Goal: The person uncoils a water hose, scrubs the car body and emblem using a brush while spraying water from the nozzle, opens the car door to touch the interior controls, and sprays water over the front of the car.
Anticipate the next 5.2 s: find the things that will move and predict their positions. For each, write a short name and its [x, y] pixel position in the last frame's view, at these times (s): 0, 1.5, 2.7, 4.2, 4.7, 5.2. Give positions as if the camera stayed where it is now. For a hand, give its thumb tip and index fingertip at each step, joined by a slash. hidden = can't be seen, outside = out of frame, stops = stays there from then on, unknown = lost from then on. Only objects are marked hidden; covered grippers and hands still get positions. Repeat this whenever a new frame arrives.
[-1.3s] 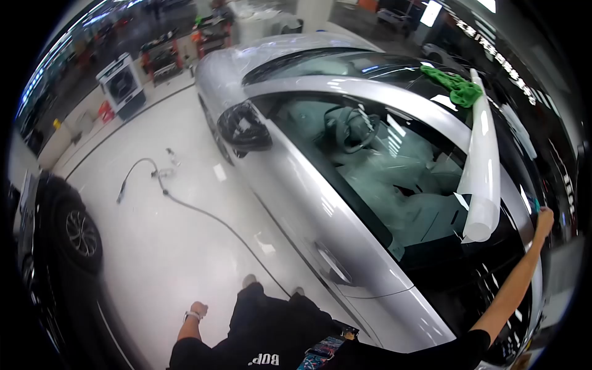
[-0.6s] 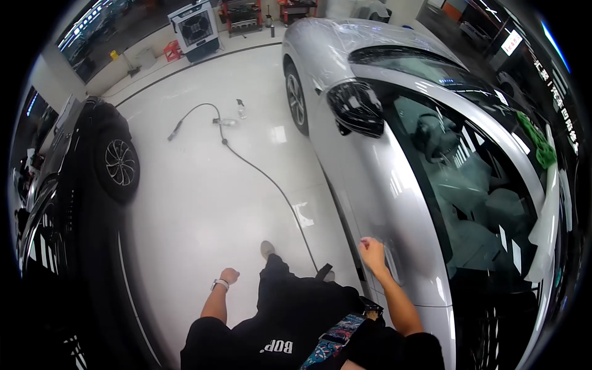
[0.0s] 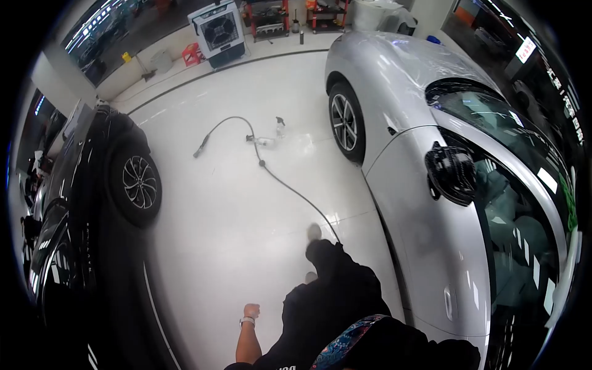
black hose with spray nozzle: [200, 149] [200, 149] [220, 28] [275, 1] [274, 33] [182, 55]
left hand: [258, 304]/[260, 308] [207, 150]/[208, 148] [222, 26]/[220, 29] [281, 6]/[280, 5] [280, 52]/[282, 51] [217, 125]/[222, 127]
right hand: [388, 314]/[387, 313] [259, 143]/[262, 139] [249, 121]/[250, 124] [283, 17]/[281, 20] [227, 26]/[221, 27] [176, 29]/[168, 33]

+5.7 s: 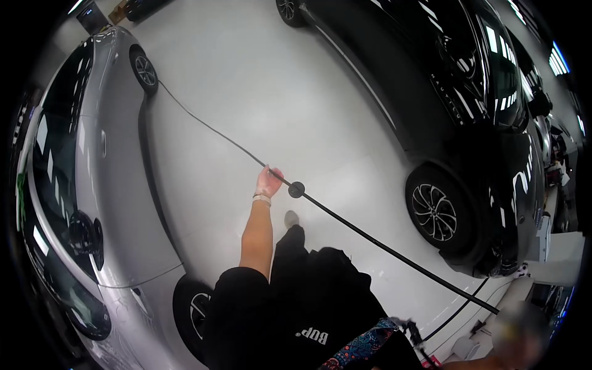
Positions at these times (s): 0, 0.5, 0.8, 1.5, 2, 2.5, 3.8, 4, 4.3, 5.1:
black hose with spray nozzle: [412, 331] [371, 106] [329, 35] outside outside outside outside outside outside outside
left hand: [266, 164]/[275, 167] [331, 59]/[334, 62] [318, 18]/[324, 22] outside outside outside/[221, 0] outside outside outside outside
right hand: [525, 330]/[522, 332] [361, 77]/[365, 68] [322, 34]/[324, 34] outside outside outside outside outside outside outside

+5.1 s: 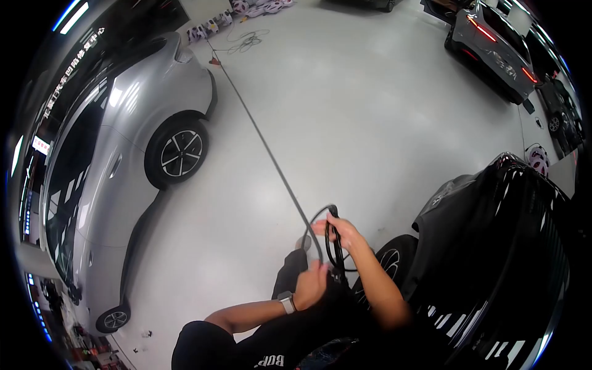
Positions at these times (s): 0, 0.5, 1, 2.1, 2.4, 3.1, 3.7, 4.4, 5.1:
black hose with spray nozzle: [328, 242] [277, 169] [372, 282] [363, 260] [362, 250] [333, 278] [237, 289] [146, 323] [123, 363]
left hand: [325, 265]/[318, 267] [324, 286]/[320, 288] [275, 126]/[277, 135] [381, 303]/[378, 299] [382, 254]/[373, 257] [226, 213]/[224, 215] [193, 312]/[198, 310] outside/[177, 369] [131, 358]/[135, 356]
right hand: [329, 213]/[319, 223] [334, 221]/[334, 231] [384, 326]/[382, 332] [370, 273]/[366, 276] [369, 269]/[364, 274] [363, 274]/[357, 281] [227, 279]/[233, 279] [124, 298]/[132, 302] [111, 351]/[115, 353]

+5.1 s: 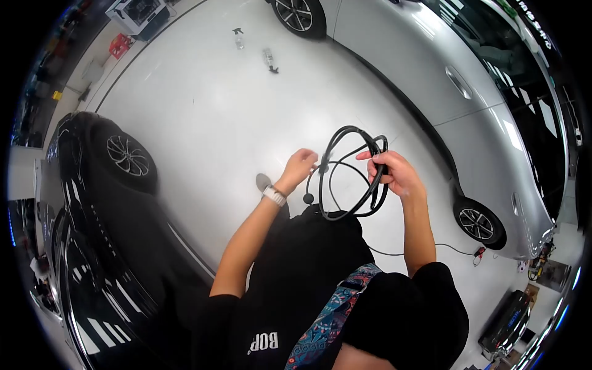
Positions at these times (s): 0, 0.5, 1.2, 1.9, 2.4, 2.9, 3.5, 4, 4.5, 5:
black hose with spray nozzle: [325, 163] [240, 66] [233, 33] [206, 8] [196, 10] outside outside outside outside outside
left hand: [316, 157]/[315, 157] [266, 53]/[261, 55] [210, 26]/[208, 23] [174, 4]/[179, 8] [147, 10]/[154, 11] outside outside unknown
right hand: [380, 160]/[364, 160] [286, 60]/[275, 66] [239, 37]/[245, 37] [197, 34]/[204, 37] [223, 23]/[219, 27] outside [222, 9]/[223, 15] [162, 26]/[159, 31] outside/[190, 1] outside

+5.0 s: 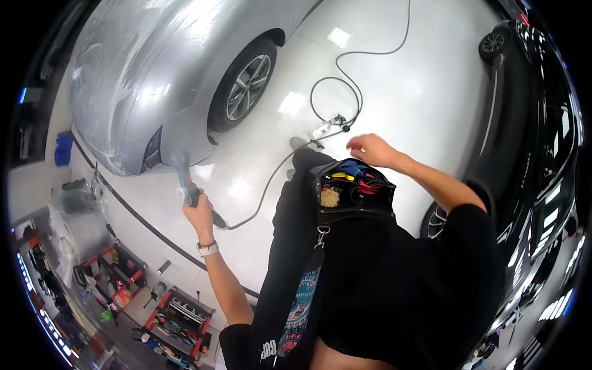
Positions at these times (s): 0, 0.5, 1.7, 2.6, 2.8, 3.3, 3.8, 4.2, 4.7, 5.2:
black hose with spray nozzle: [192, 194] [202, 171] [195, 76] [212, 1] outside outside outside outside outside outside
red-handled detailing brush: [329, 197] [332, 171] [210, 28] outside outside outside hidden outside outside outside
left hand: [203, 194]/[202, 190] [212, 169]/[211, 166] [199, 80]/[200, 79] [225, 12]/[207, 7] outside outside outside outside outside outside
right hand: [349, 155]/[350, 154] [350, 171]/[349, 169] [205, 32]/[202, 27] outside outside outside outside outside outside outside

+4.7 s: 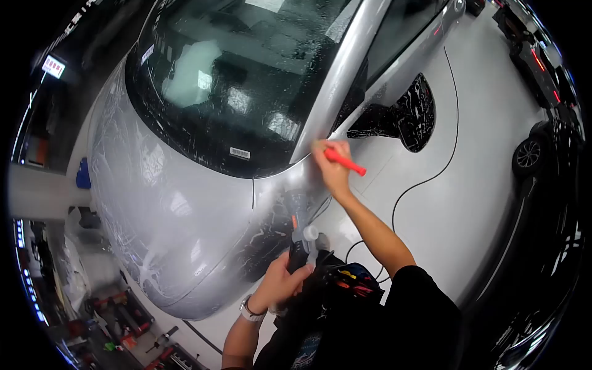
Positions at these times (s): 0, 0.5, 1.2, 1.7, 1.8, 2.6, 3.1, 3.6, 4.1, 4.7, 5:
black hose with spray nozzle: [300, 248] [335, 225] [334, 233] [310, 252] [312, 253] [299, 274] [276, 313] [297, 302] [341, 281] [239, 331] [231, 347]
red-handled detailing brush: [340, 159] [351, 142] [337, 165] [339, 151] [342, 149] [327, 223] [316, 243] [344, 211] [350, 218] [247, 225] [237, 232]
left hand: [309, 268]/[305, 258] [341, 252]/[343, 248] [341, 253]/[339, 250] [322, 271]/[324, 264] [323, 271]/[325, 266] [308, 289]/[303, 282] [282, 324]/[280, 321] [304, 313]/[298, 308] [339, 296]/[338, 296] [240, 338]/[255, 336] [231, 357]/[247, 353]
right hand: [319, 143]/[325, 137] [340, 120]/[343, 121] [328, 152]/[330, 151] [322, 149]/[325, 148] [333, 142]/[336, 141] [315, 214]/[317, 216] [302, 236]/[304, 237] [331, 200]/[330, 202] [334, 207]/[331, 206] [243, 234]/[248, 229] [234, 239]/[239, 237]

